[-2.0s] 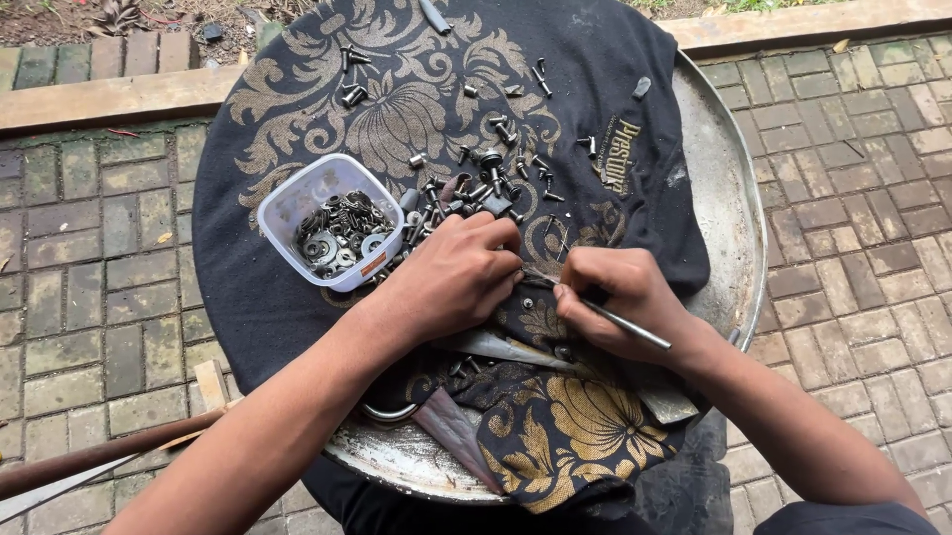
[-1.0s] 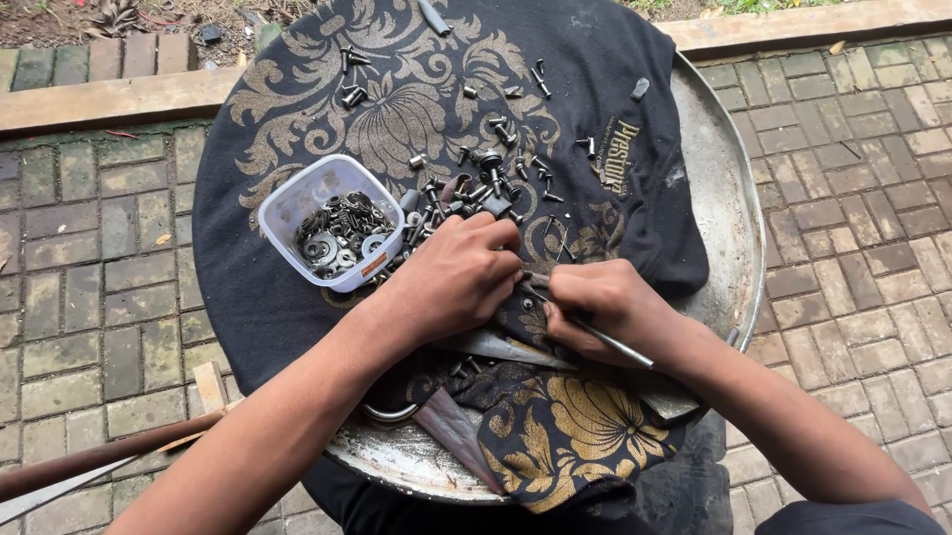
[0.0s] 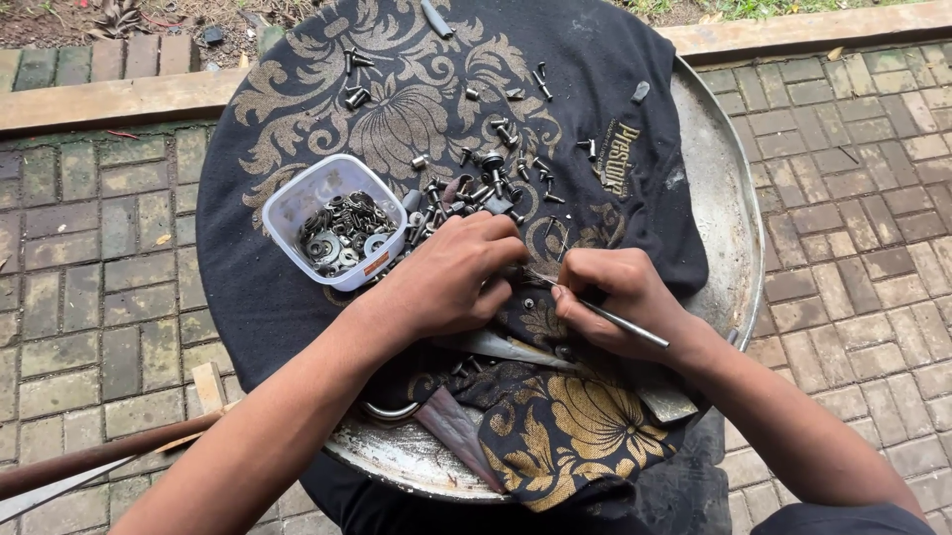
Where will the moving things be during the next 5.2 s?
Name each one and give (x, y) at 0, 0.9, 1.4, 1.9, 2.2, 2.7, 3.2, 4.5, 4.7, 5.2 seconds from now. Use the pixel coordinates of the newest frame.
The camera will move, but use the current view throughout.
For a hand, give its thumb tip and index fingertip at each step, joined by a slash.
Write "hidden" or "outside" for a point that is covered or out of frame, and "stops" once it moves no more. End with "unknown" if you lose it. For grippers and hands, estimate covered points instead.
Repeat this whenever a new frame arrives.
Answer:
right hand: (551, 285)/(589, 305) (552, 284)/(591, 306) (549, 288)/(585, 308) (550, 300)/(589, 314) (544, 308)/(583, 319) (554, 288)/(591, 308) (545, 305)/(586, 316) (549, 302)/(589, 313) (554, 289)/(588, 307) (550, 302)/(590, 316)

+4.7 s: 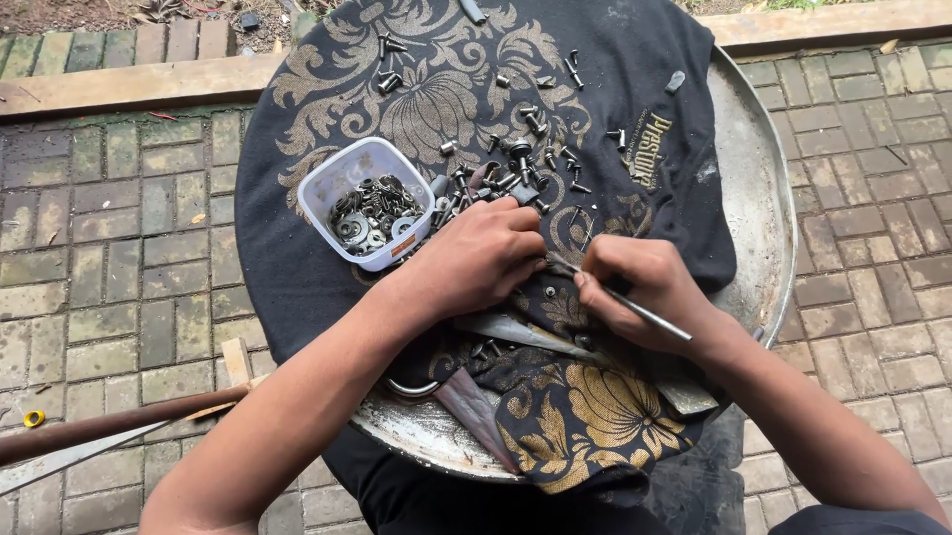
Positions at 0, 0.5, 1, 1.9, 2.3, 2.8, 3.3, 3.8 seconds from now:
right hand: (575, 276)/(609, 295) (571, 289)/(611, 304) (577, 275)/(614, 296) (566, 281)/(605, 299) (562, 294)/(604, 304) (571, 275)/(606, 297) (566, 288)/(604, 306) (571, 279)/(605, 305)

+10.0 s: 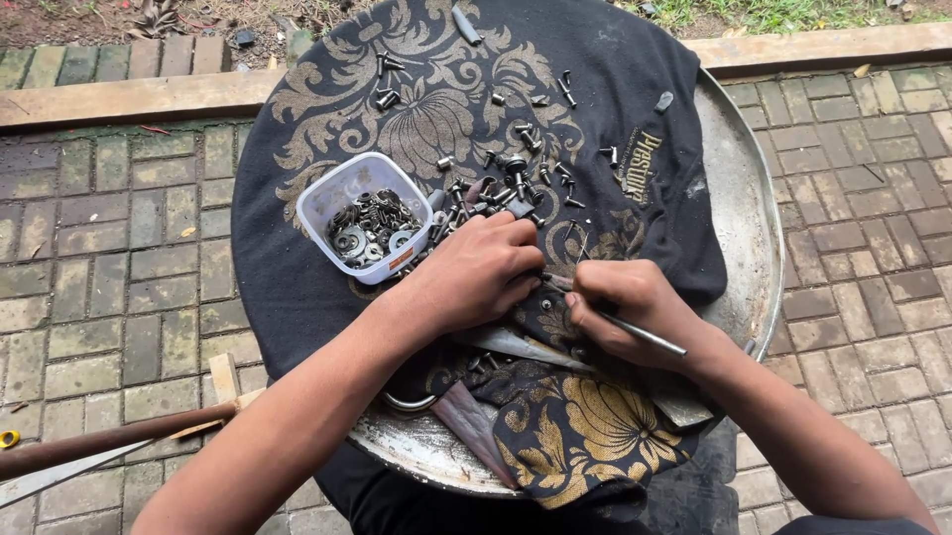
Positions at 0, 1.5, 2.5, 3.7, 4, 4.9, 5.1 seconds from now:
thin metal rod tool: (620, 322) (634, 308) (625, 308) (612, 320) (613, 323) (619, 319) (613, 325)

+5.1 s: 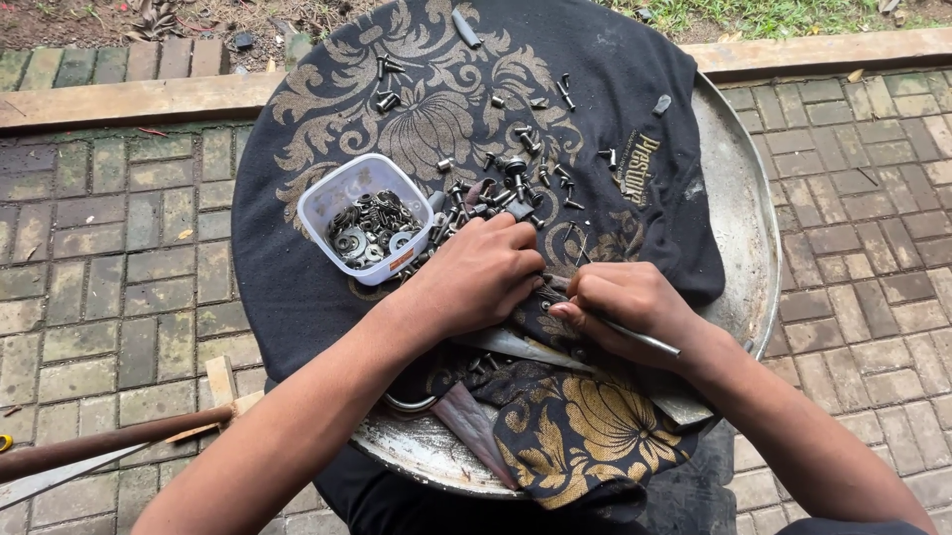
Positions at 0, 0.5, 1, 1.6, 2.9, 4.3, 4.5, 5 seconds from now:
thin metal rod tool: (613, 324) (619, 318) (622, 318) (623, 315) (629, 315) (634, 305) (633, 315) (620, 322)
right hand: (558, 302)/(589, 316) (565, 294)/(597, 309) (568, 291)/(596, 308) (570, 293)/(600, 306) (574, 292)/(602, 308) (578, 294)/(590, 299) (576, 304)/(586, 297) (567, 307)/(586, 308)

